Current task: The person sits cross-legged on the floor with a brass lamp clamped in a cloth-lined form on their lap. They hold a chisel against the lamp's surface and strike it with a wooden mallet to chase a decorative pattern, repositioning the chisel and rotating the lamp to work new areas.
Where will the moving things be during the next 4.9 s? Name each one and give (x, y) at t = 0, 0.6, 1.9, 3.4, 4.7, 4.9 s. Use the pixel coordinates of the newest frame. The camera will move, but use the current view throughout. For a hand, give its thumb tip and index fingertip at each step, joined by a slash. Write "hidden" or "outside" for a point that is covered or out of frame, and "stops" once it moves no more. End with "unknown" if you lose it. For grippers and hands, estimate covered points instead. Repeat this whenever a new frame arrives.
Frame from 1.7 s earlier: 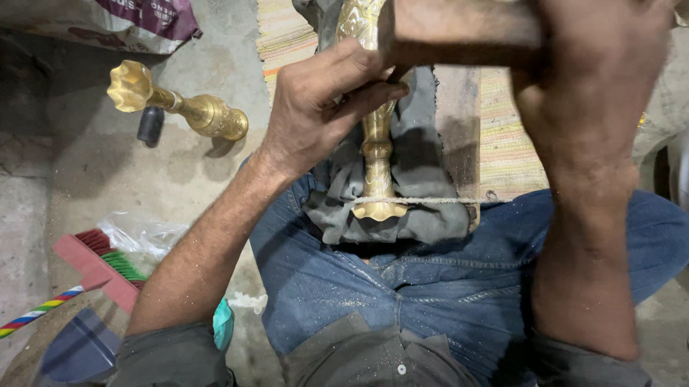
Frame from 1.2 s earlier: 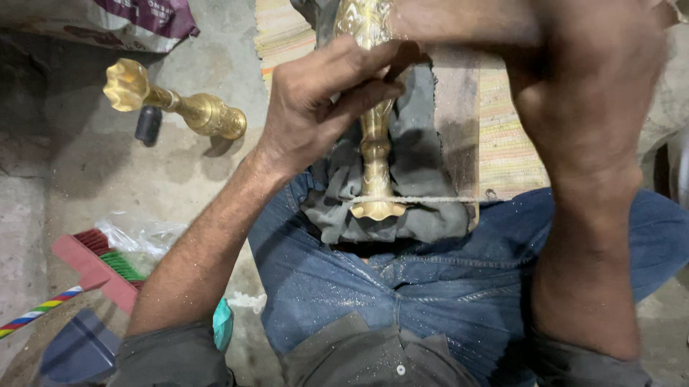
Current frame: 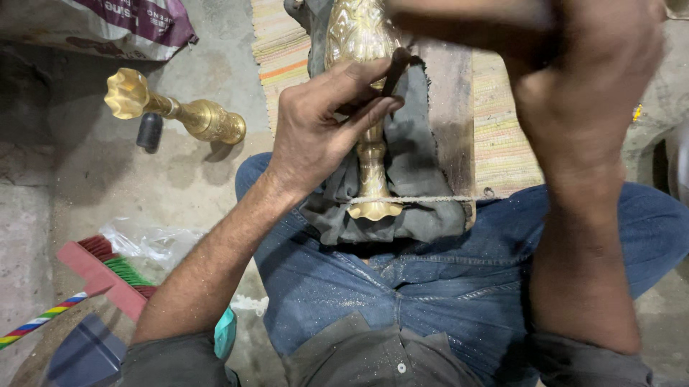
wooden mallet: (490, 24) (525, 24) (478, 30) (460, 36) (451, 46) (454, 39)
right hand: (525, 44)/(528, 19) (491, 42)/(510, 35) (512, 47)/(517, 37) (499, 50)/(515, 33) (507, 55)/(511, 28) (511, 45)/(513, 17)

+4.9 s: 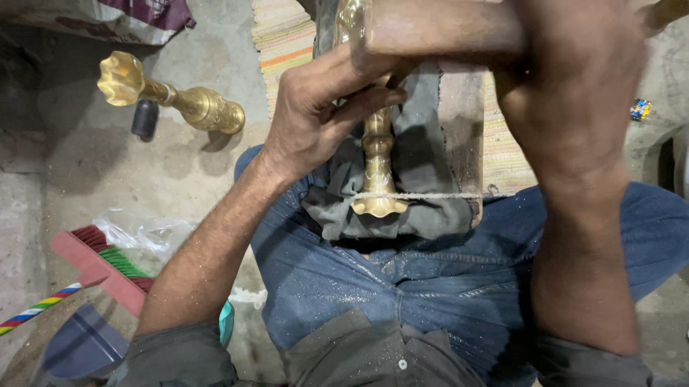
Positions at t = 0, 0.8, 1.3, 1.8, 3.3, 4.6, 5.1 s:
metal chisel: (395, 78) (395, 78) (394, 78) hidden (407, 54) (402, 62) (409, 56)
wooden mallet: (465, 29) (561, 30) (496, 27) (454, 48) (508, 3) (481, 13) (508, 2)
left hand: (396, 100)/(403, 62) (393, 99)/(401, 59) (390, 104)/(397, 70) (389, 105)/(395, 74) (404, 86)/(408, 37) (399, 86)/(407, 39) (406, 87)/(401, 52)
right hand: (524, 36)/(529, 6) (510, 48)/(528, 24) (517, 53)/(527, 31) (524, 58)/(530, 36) (484, 28)/outside (502, 17)/(527, 9) (529, 18)/(544, 21)

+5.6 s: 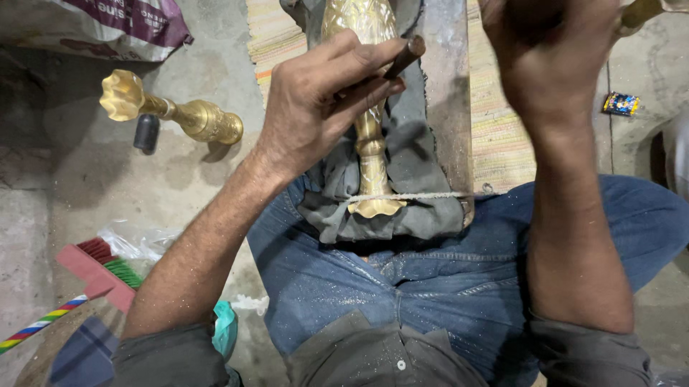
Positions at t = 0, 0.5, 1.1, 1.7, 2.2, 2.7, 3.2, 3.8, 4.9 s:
metal chisel: (397, 66) (398, 69) (398, 69) (280, 74) (369, 78) (357, 90) (345, 101) hidden hidden
wooden mallet: (530, 15) (535, 22) (531, 22) (403, 3) outside (410, 23) (435, 23) (396, 53) (379, 59)
left hand: (398, 93)/(400, 51) (399, 93)/(402, 52) (398, 92)/(402, 54) (299, 78)/(282, 45) (381, 98)/(365, 63) (368, 100)/(355, 79) (364, 95)/(345, 79) (360, 97)/(341, 82) (368, 97)/(347, 77)
right hand: (510, 29)/(512, 11) (522, 19)/(532, 34) (511, 29)/(520, 15) (381, 55)/outside (398, 52)/outside (505, 26)/(512, 15) (492, 35)/(505, 28) (492, 32)/(495, 35) (487, 46)/(478, 33)

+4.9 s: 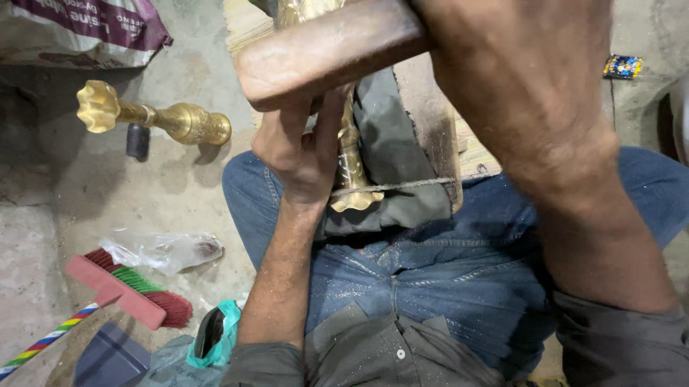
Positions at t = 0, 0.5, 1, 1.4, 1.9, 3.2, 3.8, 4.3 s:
metal chisel: hidden (331, 79) (330, 70) (333, 76) (334, 69) (347, 67) (349, 58) (346, 61)
wooden mallet: (350, 45) (354, 30) (398, 10) (374, 25) (381, 16) (403, 15) outside outside
left hand: (346, 86)/(320, 68) (344, 83)/(318, 57) (350, 86)/(323, 53) (348, 86)/(322, 51) (350, 86)/(323, 48) (361, 84)/(342, 47) stops
right hand: (463, 19)/(450, 6) (472, 5)/outside (483, 20)/(477, 8) (467, 18)/(470, 6) (493, 5)/outside outside (500, 2)/outside outside

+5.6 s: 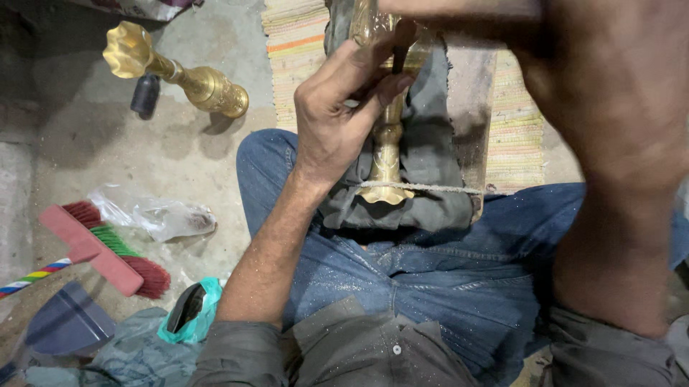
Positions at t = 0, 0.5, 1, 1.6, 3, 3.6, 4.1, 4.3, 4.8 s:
metal chisel: (399, 58) (400, 55) (402, 53) (403, 57) (292, 98) (382, 68) (359, 61) (359, 64) (380, 51)
wooden mallet: (484, 16) (484, 15) (548, 19) (514, 11) outside outside outside outside (456, 1)
engraved brass lamp: (391, 75) (391, 75) (391, 75) (391, 75) (398, 72) (385, 68) (378, 67) (377, 67) (389, 74)
left hand: (404, 82)/(396, 39) (402, 84)/(396, 42) (405, 85)/(401, 43) (401, 87)/(399, 44) (300, 97)/(289, 72) (399, 79)/(388, 45) (379, 74)/(362, 45) (381, 76)/(367, 44) (392, 73)/(385, 39)
right hand: (541, 30)/(552, 11) (529, 22)/(545, 20) (531, 34)/(541, 14) (545, 37)/(539, 21) (420, 52)/outside (464, 15)/outside (371, 33)/outside (379, 33)/outside (525, 23)/(542, 8)

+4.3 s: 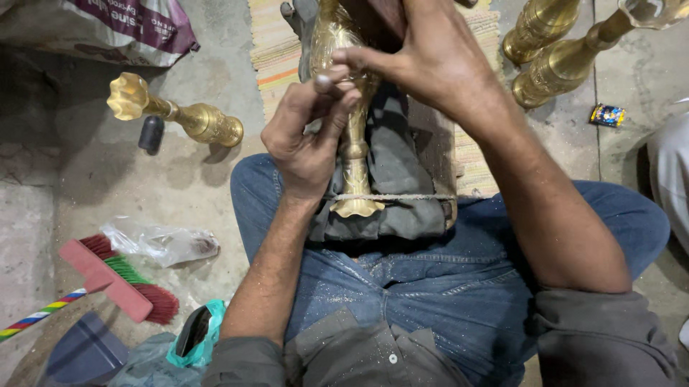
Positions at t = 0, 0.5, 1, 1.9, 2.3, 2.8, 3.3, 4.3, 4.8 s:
metal chisel: (331, 89) (348, 77) (351, 78) (348, 74) (349, 73) (349, 71) (350, 77) (354, 80) (358, 79)
wooden mallet: (381, 17) (413, 26) (441, 31) (463, 36) (408, 33) (470, 39) (410, 43) (408, 41) (519, 30)
left hand: (353, 98)/(335, 71) (362, 95)/(348, 66) (363, 95)/(347, 65) (362, 93)/(343, 58) (363, 93)/(344, 59) (364, 92)/(344, 54) (364, 90)/(346, 59) (363, 94)/(346, 59) (372, 99)/(355, 62)
right hand: (350, 60)/(388, 0) (478, 39)/(491, 24) (491, 43)/(498, 39) (511, 45)/(501, 44) (501, 42)/(501, 42) (491, 46)/(500, 49) (496, 45)/(503, 37) (505, 35)/(504, 36) (484, 27)/(489, 25)

